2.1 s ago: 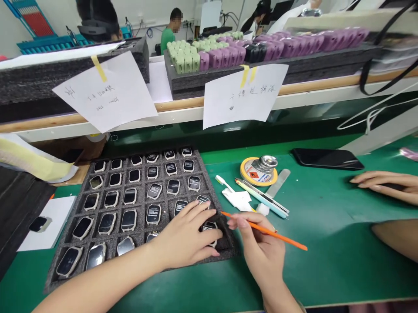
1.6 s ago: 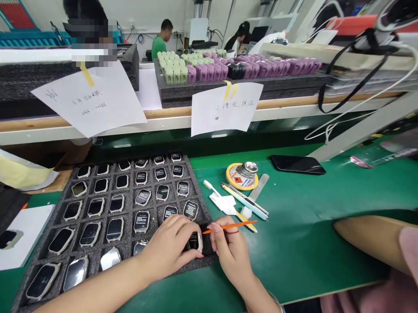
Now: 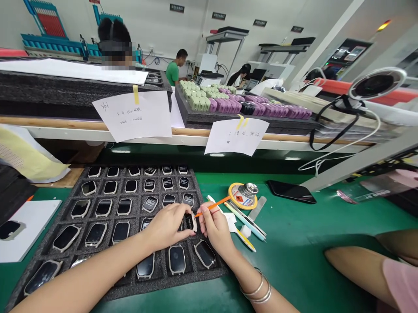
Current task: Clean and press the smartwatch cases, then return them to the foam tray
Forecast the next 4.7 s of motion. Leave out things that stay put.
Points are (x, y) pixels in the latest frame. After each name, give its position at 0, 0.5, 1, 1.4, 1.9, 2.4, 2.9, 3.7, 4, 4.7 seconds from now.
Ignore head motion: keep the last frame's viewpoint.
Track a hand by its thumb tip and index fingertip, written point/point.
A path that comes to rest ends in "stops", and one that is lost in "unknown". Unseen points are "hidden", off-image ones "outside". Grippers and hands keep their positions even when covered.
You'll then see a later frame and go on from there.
orange stick tool: (213, 206) (211, 202) (215, 205) (192, 208) (190, 211) (192, 214) (170, 211) (168, 215) (168, 216) (169, 206)
left hand: (192, 232)/(191, 215) (193, 232)/(186, 224) (178, 235)/(177, 228) (173, 238)/(175, 229) (172, 239)/(171, 221) (154, 242)/(152, 231) (152, 245)/(153, 230) (146, 239)/(148, 221) (145, 216)/(149, 212) (149, 204)/(156, 196)
right hand: (203, 204)/(199, 213) (200, 202)/(198, 210) (205, 202)/(201, 209) (183, 206)/(183, 212) (179, 212)/(180, 217) (178, 214)/(178, 217) (155, 212)/(159, 213) (153, 217)/(156, 222) (152, 217)/(156, 221) (157, 203)/(157, 203)

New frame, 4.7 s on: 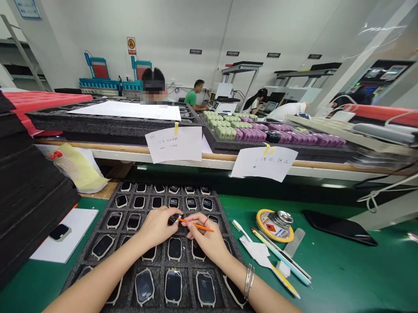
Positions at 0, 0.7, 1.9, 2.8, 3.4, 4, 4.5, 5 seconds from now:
orange stick tool: (197, 225) (197, 229) (203, 224) (224, 205) (216, 210) (215, 212) (214, 212) (233, 206)
left hand: (175, 221)/(181, 213) (177, 219)/(182, 212) (177, 221)/(180, 213) (197, 227)/(199, 219) (193, 228)/(199, 209) (193, 229)/(198, 207) (194, 228)/(195, 216) (197, 225)/(201, 217)
right hand: (186, 221)/(183, 220) (187, 225)/(187, 227) (196, 219)/(192, 220) (216, 199)/(212, 203) (204, 208)/(207, 212) (203, 209)/(204, 215) (202, 210)/(204, 215) (220, 198)/(215, 201)

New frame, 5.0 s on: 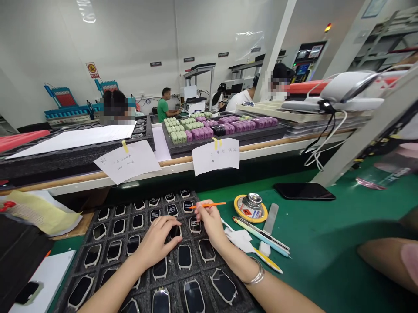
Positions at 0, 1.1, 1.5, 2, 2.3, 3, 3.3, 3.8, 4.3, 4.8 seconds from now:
orange stick tool: (209, 205) (208, 203) (207, 203) (204, 202) (208, 203) (201, 195) (202, 193) (201, 194) (201, 196) (196, 195)
left hand: (179, 236)/(181, 226) (199, 232)/(198, 222) (197, 232)/(194, 214) (197, 230)/(195, 214) (189, 210)/(192, 207) (190, 211)/(190, 207) (190, 212)/(189, 203) (189, 212)/(186, 202) (184, 205)/(180, 205) (172, 217)/(174, 211)
right hand: (195, 202)/(193, 205) (199, 200)/(197, 204) (197, 200)/(195, 205) (194, 201)/(193, 204) (198, 201)/(195, 204) (194, 191)/(192, 193) (192, 191)/(190, 193) (191, 194)/(190, 197) (191, 194)/(189, 197) (186, 191)/(185, 194)

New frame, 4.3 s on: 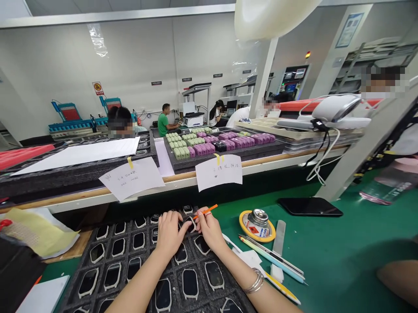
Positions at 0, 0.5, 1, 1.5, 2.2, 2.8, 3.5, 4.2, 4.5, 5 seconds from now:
orange stick tool: (205, 212) (200, 211) (188, 207) (185, 211) (184, 209) (172, 206) (167, 217) (169, 214) (169, 214) (176, 212)
silver smartwatch case: hidden (170, 234) (170, 232) (172, 230) (185, 257) stops
left hand: (188, 222)/(183, 222) (176, 236)/(177, 229) (176, 235)/(177, 228) (175, 236)/(172, 224) (165, 240)/(162, 237) (156, 242)/(158, 236) (155, 244)/(153, 231) (154, 225)/(154, 219) (161, 216)/(158, 212) (161, 216)/(158, 212)
right hand: (195, 210)/(193, 213) (190, 207)/(188, 210) (177, 209)/(177, 210) (173, 214)/(173, 215) (173, 213)/(174, 211) (162, 209)/(162, 208) (156, 220)/(156, 220) (158, 217)/(158, 216) (158, 215)/(158, 216) (164, 209)/(163, 210)

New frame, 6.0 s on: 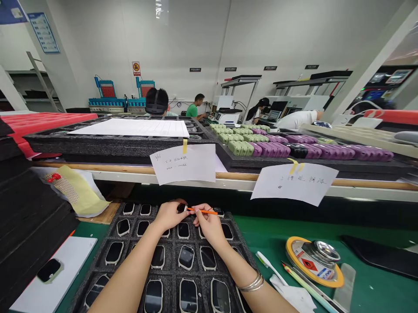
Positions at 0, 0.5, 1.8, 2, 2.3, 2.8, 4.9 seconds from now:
orange stick tool: (202, 211) (204, 209) (223, 200) (223, 200) (221, 201) (220, 201) (232, 200)
silver smartwatch case: (182, 208) (182, 208) (187, 233) (187, 233) (187, 233) (187, 233) hidden
left hand: (189, 210)/(186, 204) (190, 209)/(186, 203) (208, 215)/(206, 209) (207, 215)/(204, 201) (206, 215)/(204, 198) (205, 215)/(204, 199) (220, 210)/(218, 201)
right hand: (193, 205)/(191, 207) (197, 203)/(195, 205) (216, 195)/(214, 200) (215, 195)/(213, 201) (213, 197)/(211, 202) (213, 197)/(212, 203) (227, 193)/(228, 191)

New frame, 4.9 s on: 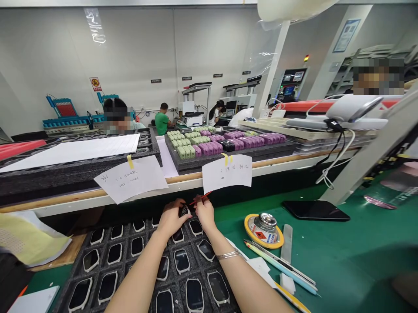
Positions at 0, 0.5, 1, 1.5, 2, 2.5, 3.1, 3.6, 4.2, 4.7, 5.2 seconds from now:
orange stick tool: (199, 200) (196, 199) (194, 198) (196, 197) (200, 199) (229, 227) (236, 248) (243, 269) stops
left hand: (190, 212)/(187, 205) (189, 211)/(186, 203) (188, 212)/(185, 204) (185, 220)/(181, 208) (182, 247)/(175, 228) (176, 286)/(169, 256) outside/(157, 312) outside outside outside/(155, 304) (140, 311)/outside

